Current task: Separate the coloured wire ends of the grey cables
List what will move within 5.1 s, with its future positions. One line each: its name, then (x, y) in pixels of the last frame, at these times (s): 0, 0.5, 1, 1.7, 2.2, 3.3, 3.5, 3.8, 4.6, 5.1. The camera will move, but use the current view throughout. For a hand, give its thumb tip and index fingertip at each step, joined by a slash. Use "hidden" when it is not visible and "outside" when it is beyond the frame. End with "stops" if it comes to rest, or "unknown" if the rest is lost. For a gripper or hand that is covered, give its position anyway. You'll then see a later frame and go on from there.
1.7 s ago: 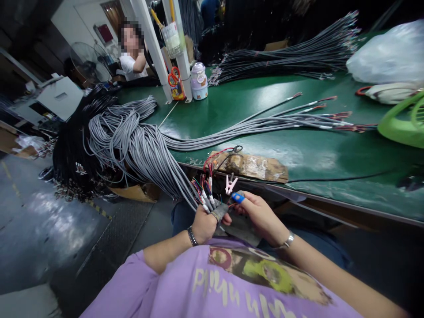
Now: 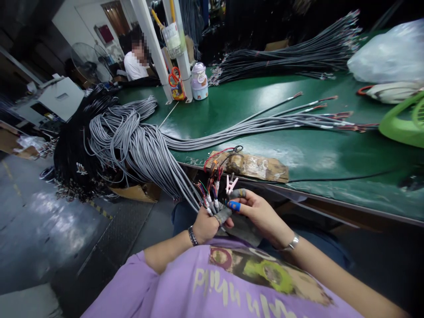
bunch of grey cables with coloured wire ends: (211, 206) (206, 199) (208, 198) (207, 201) (208, 201) (209, 203) (215, 205) (214, 205) (211, 204) (210, 198)
left hand: (231, 209)/(231, 222) (228, 201)/(227, 210) (231, 198)/(230, 209) (227, 199)/(228, 208) (227, 199)/(228, 208) (229, 204)/(229, 215) (235, 209)/(232, 221) (234, 209)/(234, 221) (230, 207)/(231, 221) (233, 198)/(233, 209)
right hand: (229, 203)/(231, 199) (240, 177)/(230, 188) (235, 172)/(223, 182) (235, 175)/(224, 183) (233, 175)/(226, 183) (226, 200)/(227, 196) (225, 204)/(229, 198) (224, 204)/(230, 200) (228, 200)/(231, 196) (235, 174)/(220, 188)

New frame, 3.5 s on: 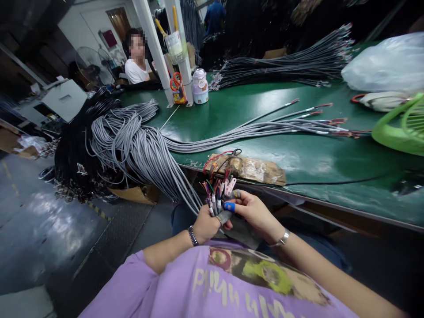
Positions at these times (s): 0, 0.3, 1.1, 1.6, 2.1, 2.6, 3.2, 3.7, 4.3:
left hand: (234, 210)/(231, 222) (233, 210)/(233, 222) (229, 208)/(230, 223) (232, 199)/(232, 210) (232, 203)/(232, 214) (235, 213)/(233, 225) (234, 212)/(231, 224) (231, 209)/(228, 220) (230, 208)/(230, 222)
right hand: (224, 205)/(228, 200) (223, 205)/(229, 201) (227, 201)/(230, 198) (234, 176)/(220, 190) (237, 181)/(227, 192) (228, 208)/(232, 213) (225, 204)/(228, 210) stops

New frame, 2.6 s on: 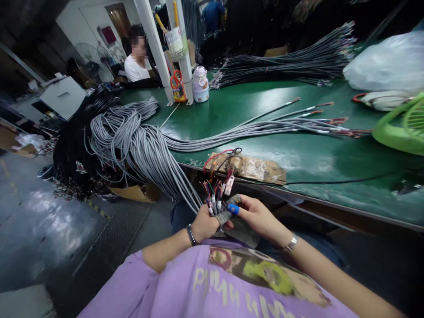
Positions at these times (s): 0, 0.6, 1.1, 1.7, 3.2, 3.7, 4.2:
bunch of grey cables with coloured wire ends: (215, 206) (214, 206) (210, 206) (210, 205) (209, 199) (208, 203) (209, 199)
left hand: (235, 212)/(233, 224) (234, 211)/(231, 223) (231, 208)/(228, 219) (229, 207)/(230, 220) (231, 198)/(232, 210) (229, 203)/(230, 211) (230, 198)/(231, 209)
right hand: (228, 207)/(231, 212) (225, 203)/(228, 209) (225, 205)/(227, 209) (226, 203)/(229, 209) (234, 175)/(223, 189) (235, 176)/(226, 184) unknown

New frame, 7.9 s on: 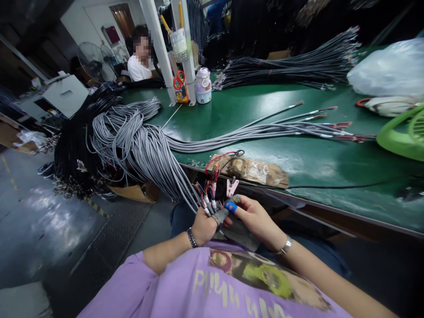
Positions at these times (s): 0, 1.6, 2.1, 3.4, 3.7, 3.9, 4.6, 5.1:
left hand: (231, 210)/(231, 220) (233, 203)/(232, 214) (231, 201)/(232, 212) (229, 199)/(229, 211) (232, 200)/(233, 213) (230, 200)/(231, 211) (226, 204)/(227, 217) (226, 204)/(225, 212)
right hand: (226, 205)/(230, 210) (239, 177)/(228, 189) (236, 179)/(226, 189) (235, 181)/(225, 185) unknown

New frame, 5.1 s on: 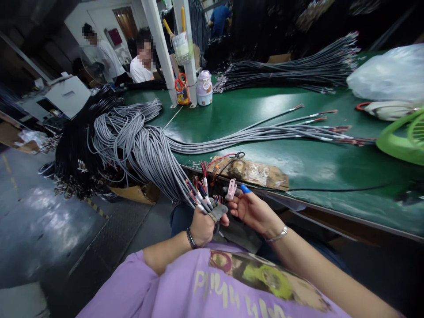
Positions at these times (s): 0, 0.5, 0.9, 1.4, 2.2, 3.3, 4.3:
bunch of grey cables with coloured wire ends: (205, 204) (209, 200) (207, 202) (209, 204) (222, 228) (209, 213) (213, 210)
left hand: (226, 205)/(225, 214) (230, 201)/(229, 212) (228, 202)/(227, 213) (227, 206)/(231, 211) (237, 236)/(239, 228) (235, 224)/(235, 220) (236, 220)/(229, 221)
right hand: (235, 189)/(232, 195) (237, 179)/(227, 190) (239, 181)/(228, 192) (239, 196)/(232, 203) (242, 229)/(239, 223) (225, 230)/(227, 228) (226, 211)/(228, 216)

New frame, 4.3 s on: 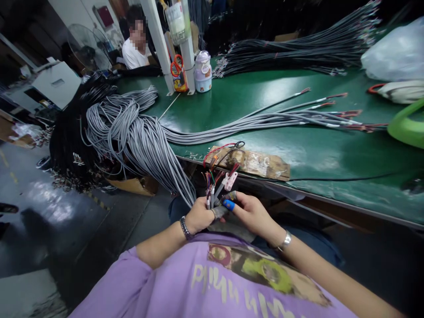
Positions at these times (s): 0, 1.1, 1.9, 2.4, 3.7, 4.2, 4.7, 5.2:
bunch of grey cables with coloured wire ends: (211, 201) (204, 193) (211, 189) (207, 195) (206, 195) (208, 193) (206, 196) (206, 196)
left hand: (234, 211)/(227, 212) (226, 202)/(220, 207) (229, 200)/(224, 205) (230, 203)/(222, 208) (229, 201)/(222, 208) (232, 196)/(224, 204) (229, 202)/(221, 208) (228, 199)/(223, 207)
right hand: (223, 202)/(226, 208) (241, 177)/(230, 189) (236, 170)/(228, 180) (231, 174)/(224, 179) (231, 173)/(226, 179) (235, 169)/(225, 178) (239, 169)/(227, 177) (234, 179)/(226, 188)

